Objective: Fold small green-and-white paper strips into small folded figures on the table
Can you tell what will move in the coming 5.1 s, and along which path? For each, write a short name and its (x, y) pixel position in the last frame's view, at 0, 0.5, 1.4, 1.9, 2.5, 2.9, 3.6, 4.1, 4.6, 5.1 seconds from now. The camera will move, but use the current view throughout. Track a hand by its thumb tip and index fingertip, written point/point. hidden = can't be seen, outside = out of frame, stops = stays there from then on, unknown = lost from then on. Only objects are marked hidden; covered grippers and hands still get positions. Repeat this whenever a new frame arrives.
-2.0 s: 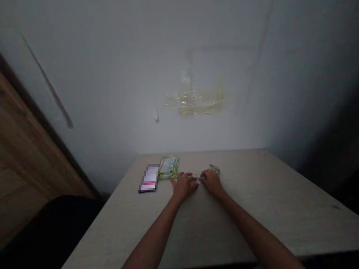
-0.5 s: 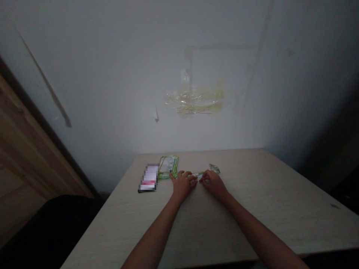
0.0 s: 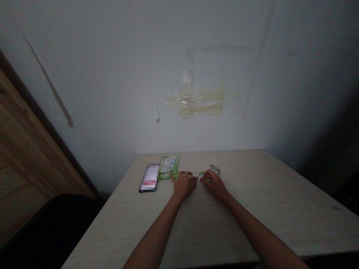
right hand: (205, 180)/(204, 178) (202, 180)/(204, 177) (202, 181)/(205, 178) (203, 179)/(205, 177) (205, 175)/(207, 174) (207, 173)/(207, 173) (208, 172)/(208, 173) (204, 180)/(205, 179) (203, 181)/(204, 180) (205, 178)/(206, 177)

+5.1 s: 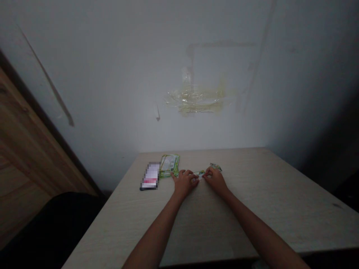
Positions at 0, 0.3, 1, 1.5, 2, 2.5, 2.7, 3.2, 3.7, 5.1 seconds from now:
right hand: (205, 176)/(206, 175) (206, 174)/(207, 173) (206, 173)/(208, 172) (203, 177)/(205, 175) (201, 181)/(204, 179) (201, 182)/(203, 180) (201, 181)/(204, 179) (205, 174)/(207, 174) (208, 173)/(207, 172) (201, 181)/(199, 180)

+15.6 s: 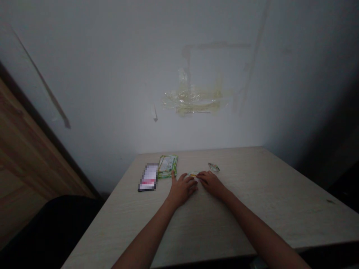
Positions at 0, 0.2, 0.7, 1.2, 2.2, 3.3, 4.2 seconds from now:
left hand: (197, 188)/(199, 183) (196, 186)/(197, 181) (195, 185)/(196, 181) (193, 183)/(194, 178) (193, 183)/(193, 177) (192, 183)/(194, 180) (189, 180)/(190, 178)

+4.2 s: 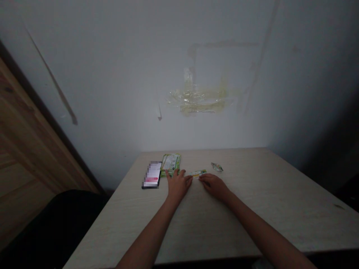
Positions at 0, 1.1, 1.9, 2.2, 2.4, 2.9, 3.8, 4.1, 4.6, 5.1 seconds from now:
left hand: (192, 179)/(193, 177) (190, 180)/(190, 179) (192, 181)/(191, 178) (192, 178)/(193, 177) (192, 179)/(193, 178) (195, 181)/(194, 178) (199, 184)/(194, 177) (196, 182)/(193, 178) stops

